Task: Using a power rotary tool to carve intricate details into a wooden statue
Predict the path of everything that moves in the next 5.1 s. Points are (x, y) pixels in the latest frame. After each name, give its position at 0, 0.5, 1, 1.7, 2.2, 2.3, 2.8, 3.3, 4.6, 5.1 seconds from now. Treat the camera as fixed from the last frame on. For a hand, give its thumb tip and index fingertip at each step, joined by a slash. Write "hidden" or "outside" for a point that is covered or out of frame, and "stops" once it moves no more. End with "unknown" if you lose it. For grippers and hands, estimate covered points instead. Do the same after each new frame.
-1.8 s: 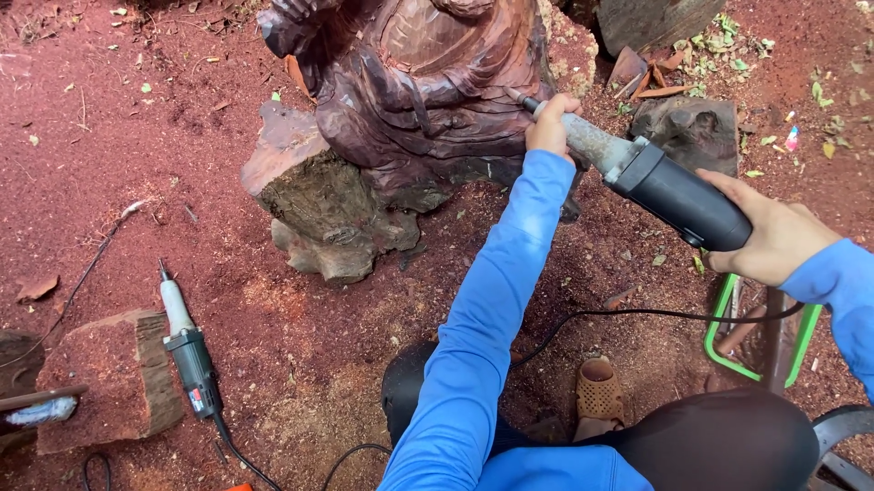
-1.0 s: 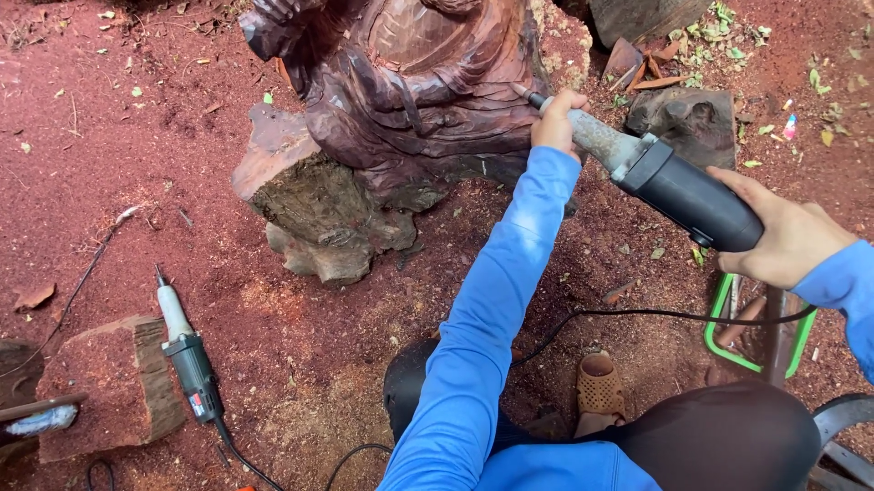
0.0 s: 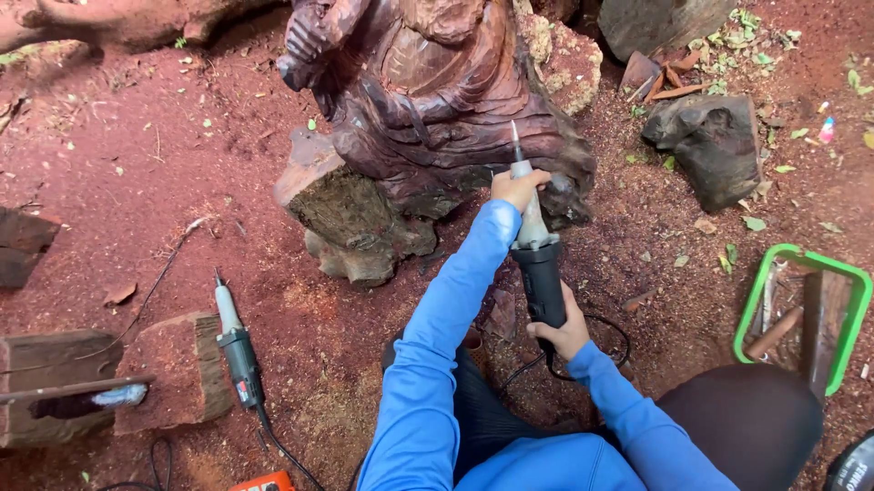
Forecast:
black and silver rotary die grinder: (537, 254) (539, 237) (542, 239) (544, 237) (544, 238) (546, 238) (543, 236) (547, 248) (504, 234) (510, 230)
left hand: (549, 178)/(542, 185) (551, 157)/(531, 157) (552, 162)/(535, 161) (547, 162)/(536, 165) (545, 163)/(542, 165) (549, 165)/(537, 168) (541, 162)/(541, 162) (570, 178)/(559, 177) (498, 167)/(494, 170) (496, 166)/(491, 170)
right hand: (525, 324)/(550, 273) (527, 310)/(548, 262) (530, 309)/(547, 263) (539, 303)/(555, 256) (545, 301)/(561, 253) (546, 302)/(562, 254) (544, 300)/(560, 249) (525, 315)/(553, 269) (516, 297)/(523, 253) (525, 293)/(531, 244)

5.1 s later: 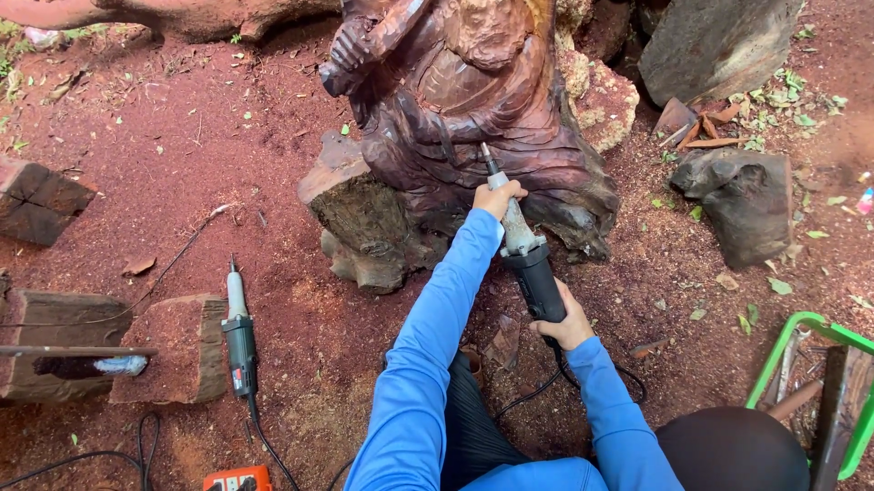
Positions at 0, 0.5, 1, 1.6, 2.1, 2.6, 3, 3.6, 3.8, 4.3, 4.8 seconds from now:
left hand: (521, 192)/(516, 195) (525, 192)/(520, 194) (529, 192)/(520, 191) (531, 192)/(524, 193) (532, 193)/(527, 193) (530, 192)/(523, 193) (531, 192)/(524, 192) (535, 195)/(530, 197) (538, 198)/(531, 200) (523, 195)/(514, 194) (542, 201)/(521, 196)
right hand: (534, 323)/(546, 274) (530, 324)/(541, 276) (529, 326)/(541, 277) (529, 329)/(540, 280) (528, 329)/(536, 283) (525, 332)/(534, 285) (525, 332)/(535, 285) (524, 336)/(533, 294) (523, 338)/(535, 292) (527, 325)/(541, 279) (518, 333)/(532, 292)

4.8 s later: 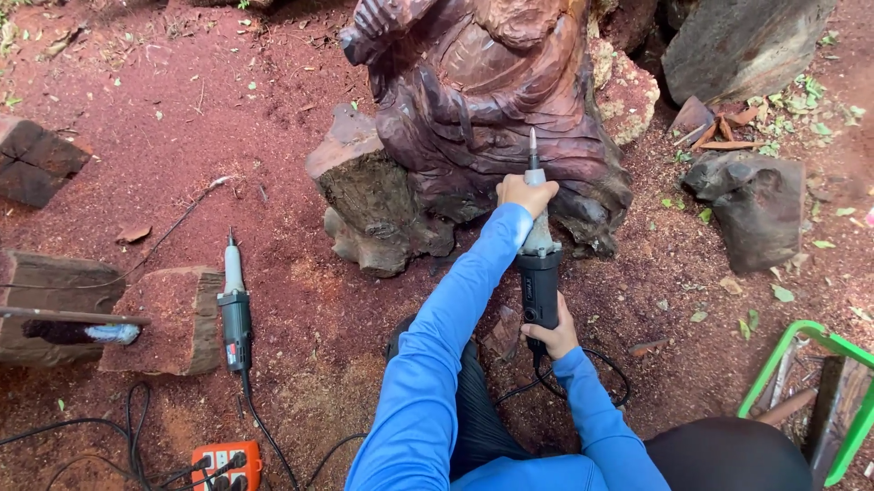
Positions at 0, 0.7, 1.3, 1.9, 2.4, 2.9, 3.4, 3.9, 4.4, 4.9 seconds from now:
black and silver rotary die grinder: (538, 261) (534, 259) (544, 261) (540, 254) (543, 275) (538, 260) (550, 274) stops
left hand: (557, 192)/(534, 187) (548, 197)/(537, 194) (558, 183)/(551, 191) (550, 181)/(545, 186) (563, 203)/(556, 209) (554, 192)/(546, 191) (574, 207)/(564, 205) (574, 208)/(559, 203) (577, 210)/(567, 205) (568, 208)/(560, 208)
right hand: (521, 325)/(538, 285) (520, 325)/(538, 281) (526, 327)/(555, 277) (520, 317)/(548, 276) (530, 336)/(553, 299) (518, 307)/(532, 282) (533, 315)/(546, 294) (527, 316)/(534, 302) (533, 317)/(536, 310) (536, 317)/(546, 310)

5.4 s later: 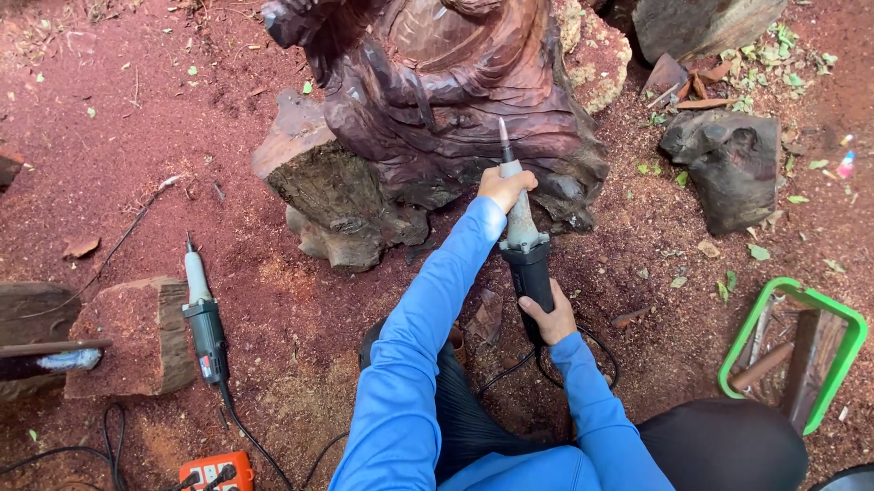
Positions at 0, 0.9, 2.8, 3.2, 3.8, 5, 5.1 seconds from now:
black and silver rotary die grinder: (526, 254) (528, 258) (530, 297) (537, 294) (585, 274) (584, 260) (583, 258)
left hand: (532, 184)/(530, 183) (536, 186)/(530, 187) (547, 221)/(548, 211) (552, 217)/(552, 207) (621, 187)/(605, 194) (598, 182)/(572, 178) (597, 181)/(570, 178)

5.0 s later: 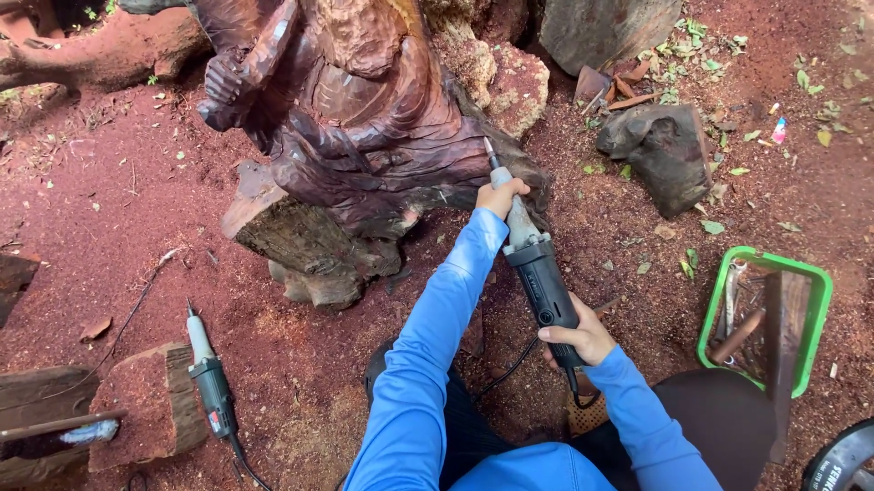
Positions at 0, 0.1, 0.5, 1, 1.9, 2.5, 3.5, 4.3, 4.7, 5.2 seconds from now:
black and silver rotary die grinder: (531, 259) (531, 258) (526, 259) (523, 259) (516, 256) (513, 258) (512, 263) (502, 259) (501, 257) (500, 273)
left hand: (533, 188)/(516, 188) (532, 187)/(514, 188) (518, 188)/(516, 188) (517, 190)/(516, 185) (501, 193)/(501, 194) (496, 183)/(499, 187) (512, 194)/(501, 193) (490, 195)/(494, 192) (484, 197)/(483, 198) (508, 197)/(496, 201)
right hand: (537, 334)/(541, 310) (537, 334)/(540, 308) (533, 331)/(536, 296) (531, 328)/(540, 288) (524, 323)/(540, 275) (523, 324)/(534, 273) (503, 328)/(516, 304) (507, 322)/(524, 280) (514, 317)/(527, 274) (484, 344)/(500, 319)

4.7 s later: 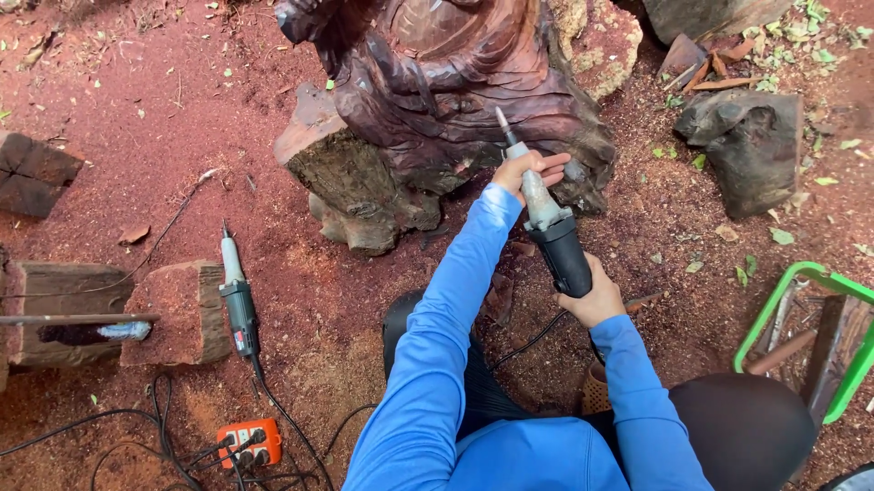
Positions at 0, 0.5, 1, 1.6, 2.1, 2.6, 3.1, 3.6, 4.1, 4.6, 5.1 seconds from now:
black and silver rotary die grinder: (553, 230) (550, 247) (536, 238) (529, 237) (527, 235) (578, 217) (634, 126) (636, 96) (637, 103) (638, 121) (636, 135)
left hand: (548, 164)/(546, 165) (576, 168)/(558, 171) (550, 161)/(531, 162) (536, 166)/(530, 167) (531, 165)/(526, 167) (564, 132)/(553, 142) (555, 84)/(558, 83) (546, 72)/(553, 82) (552, 75)/(556, 87) (558, 85)/(564, 79) (560, 96)/(568, 88)
right hand: (554, 295)/(575, 253) (520, 315)/(540, 294) (513, 302)/(529, 280) (520, 302)/(535, 272) (515, 301)/(535, 265) (590, 289)/(613, 237) (728, 195)/(700, 110) (756, 148)/(729, 76) (750, 161)/(730, 90) (738, 187)/(719, 109) (725, 207)/(712, 133)

